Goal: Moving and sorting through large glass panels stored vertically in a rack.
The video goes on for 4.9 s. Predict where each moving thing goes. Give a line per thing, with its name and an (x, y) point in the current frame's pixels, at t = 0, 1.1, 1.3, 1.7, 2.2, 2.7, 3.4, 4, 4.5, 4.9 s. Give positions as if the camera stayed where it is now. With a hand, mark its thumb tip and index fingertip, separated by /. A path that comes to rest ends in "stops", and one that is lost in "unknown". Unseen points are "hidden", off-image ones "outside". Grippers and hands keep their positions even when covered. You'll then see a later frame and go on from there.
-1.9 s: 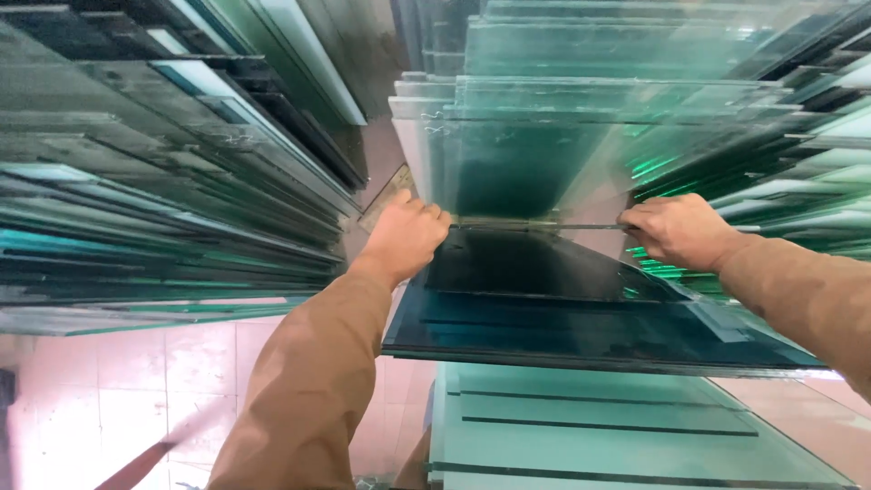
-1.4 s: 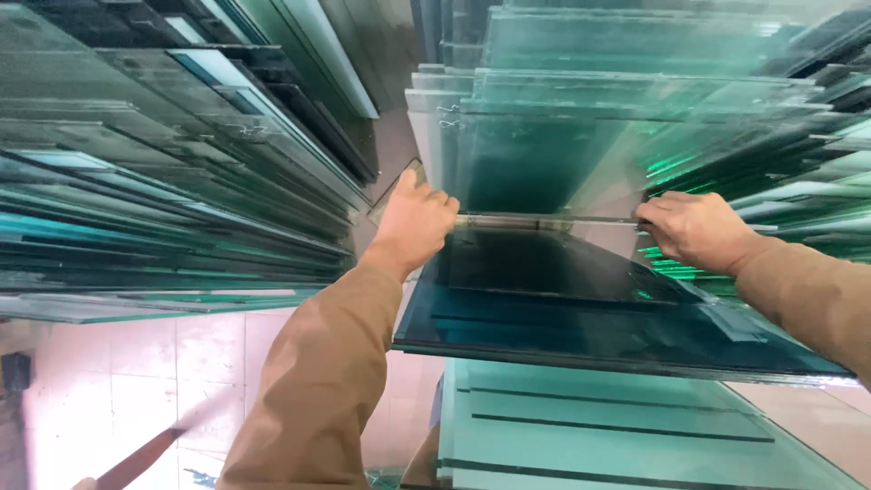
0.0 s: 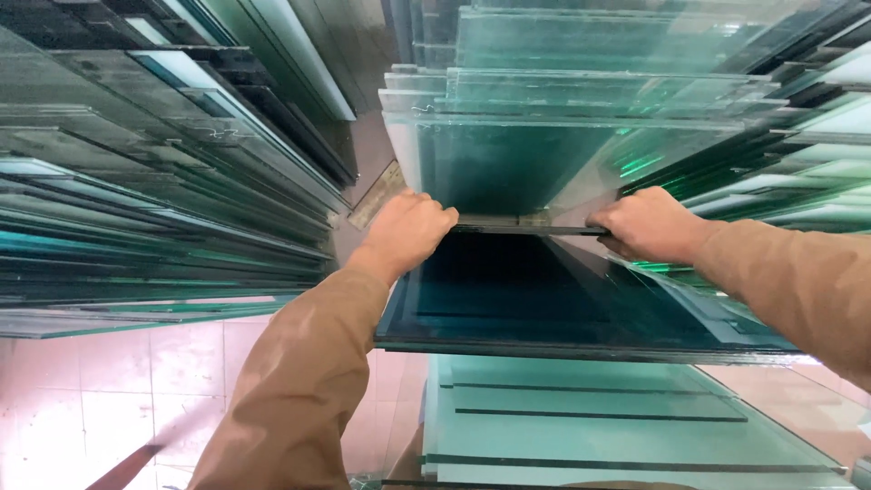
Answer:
dark tinted glass panel: (517, 226) (514, 218) (504, 188) (504, 188) (504, 188) (504, 188) (504, 188) hidden hidden hidden
black tinted glass panel: (517, 233) (514, 224) (504, 194) (504, 194) (504, 194) (504, 194) (504, 194) hidden hidden hidden
large blue-gray glass panel: (531, 293) (531, 293) (531, 293) (478, 315) (498, 263) (527, 250) (512, 260) (530, 186) (525, 138) (525, 138)
small dark glass panel: hidden hidden hidden hidden hidden (513, 282) (513, 282) (513, 282) (482, 270) (489, 259)
left hand: (437, 222)/(436, 228) (451, 238)/(464, 171) (414, 254)/(410, 187) (343, 340)/(376, 293) (418, 310)/(399, 241) (416, 255)/(385, 264) (417, 251)/(387, 262) (380, 268)/(346, 209) (416, 251)/(411, 261) (435, 250)/(402, 279)
right hand: (603, 242)/(611, 237) (605, 227)/(597, 197) (599, 268)/(579, 213) (615, 362)/(596, 319) (618, 270)/(648, 263) (639, 251)/(660, 246) (639, 268)/(654, 270) (626, 222)/(609, 190) (538, 294)/(539, 273) (542, 289)/(543, 271)

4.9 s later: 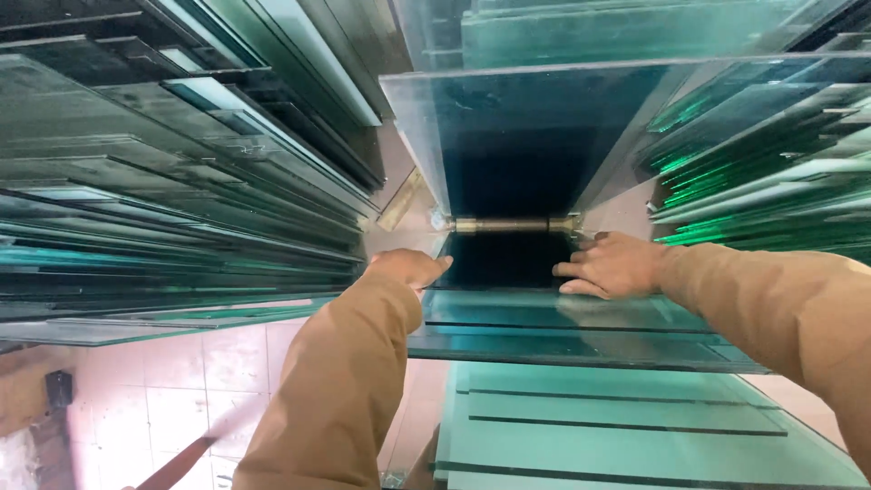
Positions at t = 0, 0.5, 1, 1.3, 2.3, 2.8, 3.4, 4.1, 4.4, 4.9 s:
small dark glass panel: (504, 263) (508, 241) (516, 232) (510, 231) (525, 178) (525, 178) (525, 178) (525, 178) hidden hidden
smoky gray glass panel: hidden (524, 284) (524, 284) (524, 284) (524, 284) (534, 275) (548, 247) (546, 214) (529, 181) (529, 181)
large clear green-edged glass panel: hidden hidden hidden hidden hidden hidden (549, 321) (549, 321) (549, 321) (521, 315)
left hand: (449, 254)/(419, 283) (459, 241)/(417, 244) (440, 236)/(438, 248) (435, 239)/(435, 250) (494, 331)/(482, 290) (496, 325)/(466, 304) (458, 247)/(461, 265) (475, 215)/(474, 185) (388, 298)/(383, 232) (413, 351)/(392, 330)
right hand: (561, 292)/(564, 272) (570, 263)/(577, 241) (587, 234)/(592, 235) (591, 240)/(592, 243) (644, 336)/(617, 300) (641, 334)/(624, 309) (669, 258)/(660, 256) (651, 210)/(654, 201) (624, 336)/(592, 281) (599, 374)/(602, 342)

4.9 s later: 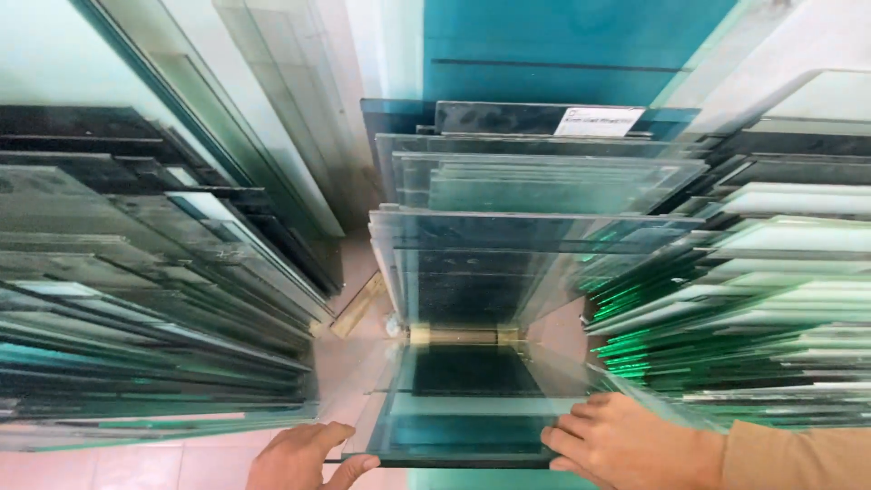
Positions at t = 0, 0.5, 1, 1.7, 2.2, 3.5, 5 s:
large clear green-edged glass panel: (476, 415) (478, 381) (490, 369) (487, 379) (491, 357) (477, 275) (477, 275)
small clear glass panel: hidden hidden hidden hidden (487, 384) (451, 376) (444, 348)
wide gray transparent glass panel: hidden hidden (502, 432) (502, 432) (502, 432) (454, 422) (435, 436)
left hand: (373, 455)/(351, 436) (395, 412)/(364, 353) (417, 376)/(396, 385) (397, 395)/(408, 400) (403, 365)/(401, 372) (330, 441)/(282, 420) (328, 442)/(294, 427)
right hand: (548, 468)/(548, 437) (557, 406)/(577, 390) (572, 386)/(587, 378) (585, 388)/(589, 396) (569, 368)/(590, 368) (495, 391)/(499, 373) (506, 345)/(512, 348)

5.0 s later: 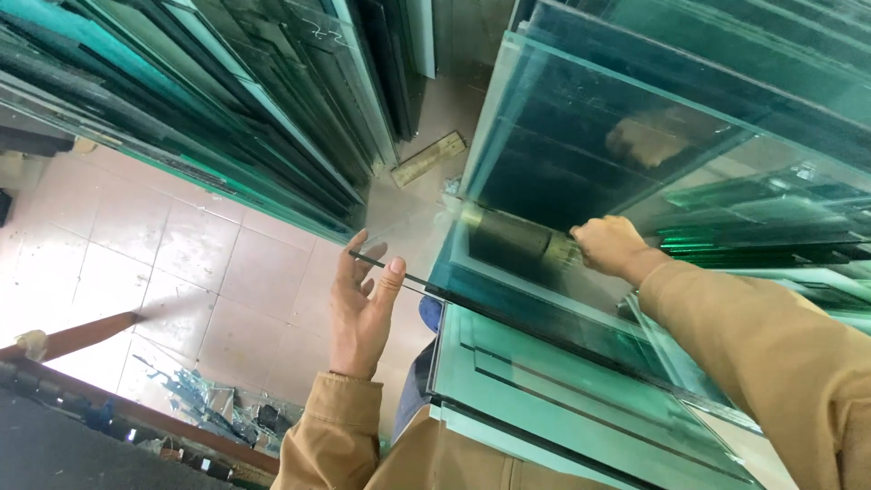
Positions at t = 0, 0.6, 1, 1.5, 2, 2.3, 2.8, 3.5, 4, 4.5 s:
small clear glass panel: (517, 223) (521, 212) (535, 210) (565, 199) stops
wide gray transparent glass panel: (510, 293) (509, 292) (531, 287) (555, 259) (564, 238) (564, 246) (546, 259) (569, 237) (605, 180) (600, 145)
small dark-backed mirror panel: hidden hidden (554, 270) (554, 270) (554, 270) (554, 270) (554, 270) (554, 270) (554, 270) (522, 257)
left hand: (402, 253)/(366, 229) (400, 254)/(365, 232) (402, 257)/(370, 230) (423, 209)/(394, 188) (430, 177)/(407, 179) (426, 193)/(404, 191) (414, 226)/(357, 191) (415, 197)/(348, 183) (414, 288)/(403, 237) (420, 318)/(421, 261)
right hand: (586, 245)/(591, 250) (600, 236)/(602, 241) (611, 235)/(606, 231) (637, 334)/(619, 290) (686, 302)/(677, 291) (687, 308)/(679, 295) (669, 353)/(656, 339) (692, 294)/(710, 299) (644, 306)/(644, 280) (558, 292)/(561, 283)

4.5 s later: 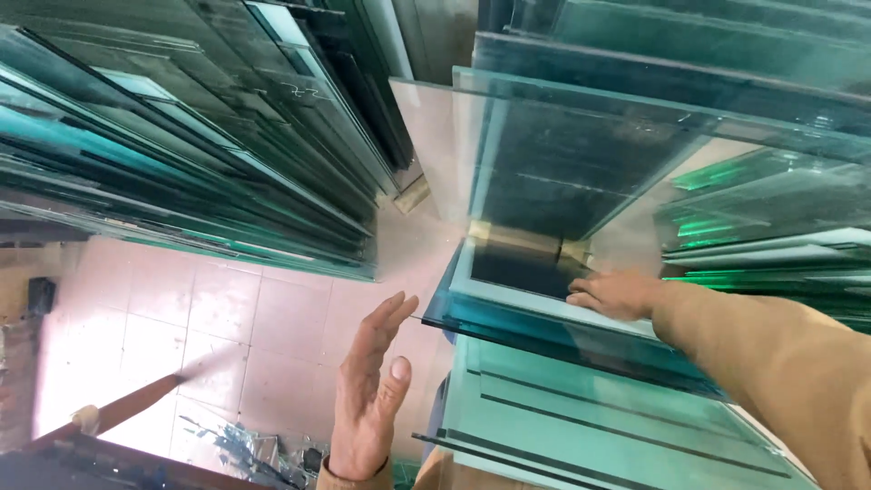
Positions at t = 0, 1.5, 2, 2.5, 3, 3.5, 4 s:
small dark-backed mirror panel: (524, 269) (534, 237) (540, 228) (561, 208) stops
white frosted glass panel: (531, 299) (531, 299) (531, 299) (531, 299) (540, 279) (538, 259) (540, 241)
blue tinted glass panel: (551, 333) (551, 333) (551, 333) (551, 333) (570, 329) (569, 316) (556, 323)
left hand: (402, 361)/(406, 299) (431, 404)/(482, 326) (428, 398)/(481, 322) (396, 328)/(424, 294) (440, 319)/(442, 295) (438, 324)/(437, 297) (438, 322)/(435, 301)
right hand: (566, 299)/(570, 289) (588, 255)/(586, 251) (593, 242)/(600, 248) (573, 307)/(563, 280) (579, 318)/(562, 299) (585, 289)/(575, 274) (604, 245)/(612, 239)

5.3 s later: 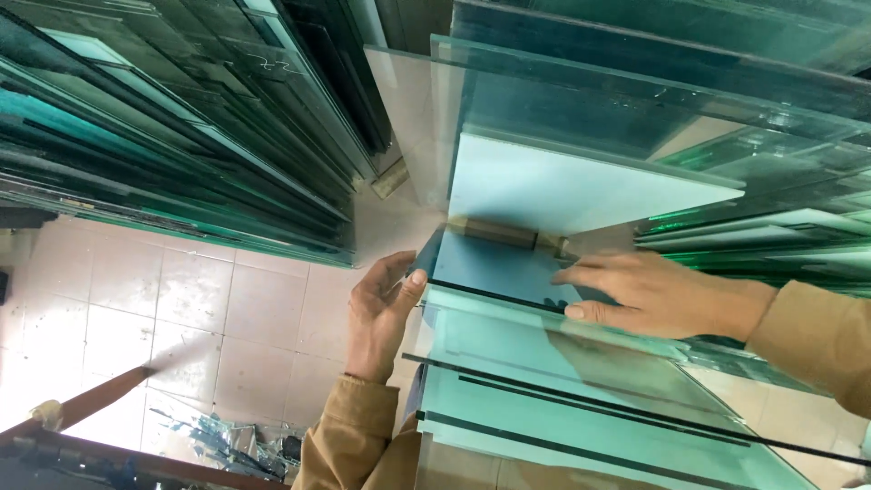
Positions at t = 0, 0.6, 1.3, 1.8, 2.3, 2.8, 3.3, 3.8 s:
blue tinted glass panel: (510, 275) (500, 275) (531, 223) (531, 209) (535, 200) (553, 170) stops
tall clear glass panel: (565, 357) (565, 357) (565, 357) (565, 357) (565, 357) (565, 357) (592, 253) (606, 214)
left hand: (421, 274)/(417, 257) (425, 269)/(416, 242) (458, 201)/(431, 200) (464, 179)/(440, 185) (462, 176)/(437, 159) (366, 469)/(433, 327) (492, 236)/(472, 223) (507, 198)/(495, 197)
right hand: (571, 313)/(553, 281) (569, 313)/(561, 285) (640, 251)/(667, 249) (652, 228)/(672, 226) (644, 213)/(660, 203) outside/(637, 413) (776, 306)/(777, 280) (797, 259)/(827, 265)

